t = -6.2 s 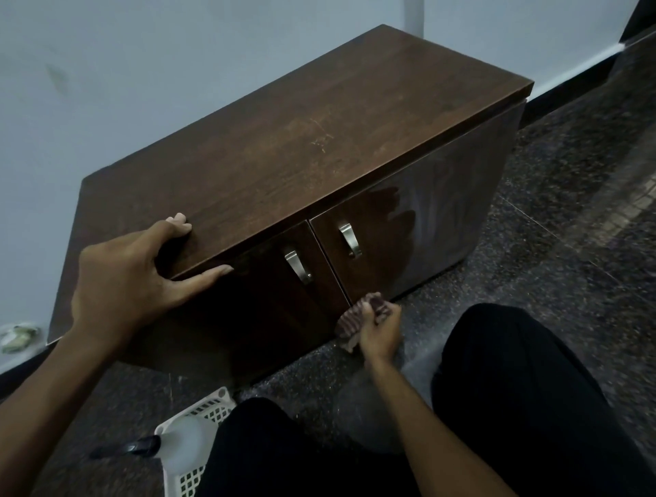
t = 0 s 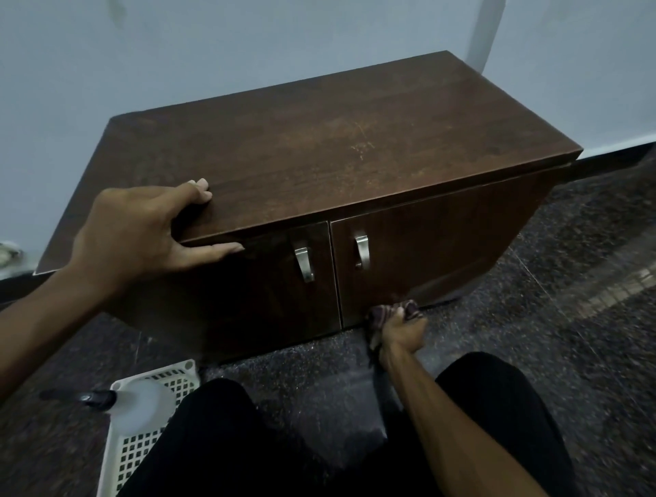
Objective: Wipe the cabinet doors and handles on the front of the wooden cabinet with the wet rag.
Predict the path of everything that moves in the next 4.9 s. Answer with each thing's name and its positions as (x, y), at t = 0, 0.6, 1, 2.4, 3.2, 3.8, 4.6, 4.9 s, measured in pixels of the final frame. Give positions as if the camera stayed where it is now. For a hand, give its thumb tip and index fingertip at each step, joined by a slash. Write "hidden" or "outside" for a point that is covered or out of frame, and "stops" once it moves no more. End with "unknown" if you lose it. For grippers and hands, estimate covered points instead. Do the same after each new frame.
maroon striped rag: (392, 318) (423, 278) (455, 237) (313, 256) (280, 266) (247, 315) (298, 262) (296, 298)

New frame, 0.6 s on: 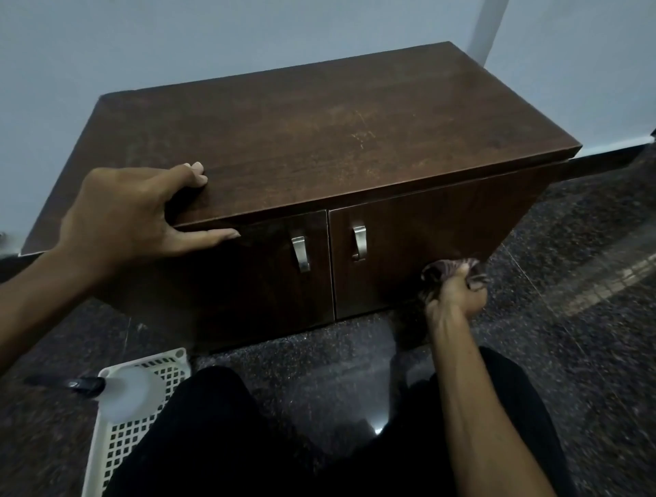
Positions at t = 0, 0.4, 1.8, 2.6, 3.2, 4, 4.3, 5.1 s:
maroon striped rag: (418, 271) (453, 230) (311, 245) (277, 254) (241, 304) (295, 251) (291, 288) (339, 264)

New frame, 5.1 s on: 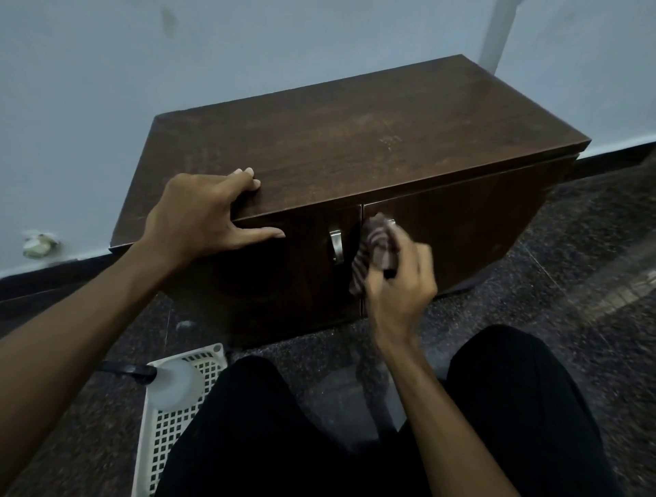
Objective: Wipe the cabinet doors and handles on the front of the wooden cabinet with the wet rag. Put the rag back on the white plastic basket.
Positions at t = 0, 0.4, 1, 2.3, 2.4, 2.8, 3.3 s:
maroon striped rag: (373, 252) (375, 277) (393, 267) (186, 413) (181, 434) (171, 462) (175, 459)
left hand: (279, 231)/(249, 181) (278, 232)/(249, 182) (279, 232)/(249, 181) (132, 437)/(182, 417) (130, 444)/(171, 426) (173, 458)/(171, 457) (171, 465)/(167, 481)
right hand: (383, 242)/(392, 227) (384, 268)/(390, 261) (399, 253)/(408, 247) (174, 401)/(173, 394) (165, 429)/(168, 418) (177, 466)/(150, 462) (179, 458)/(186, 449)

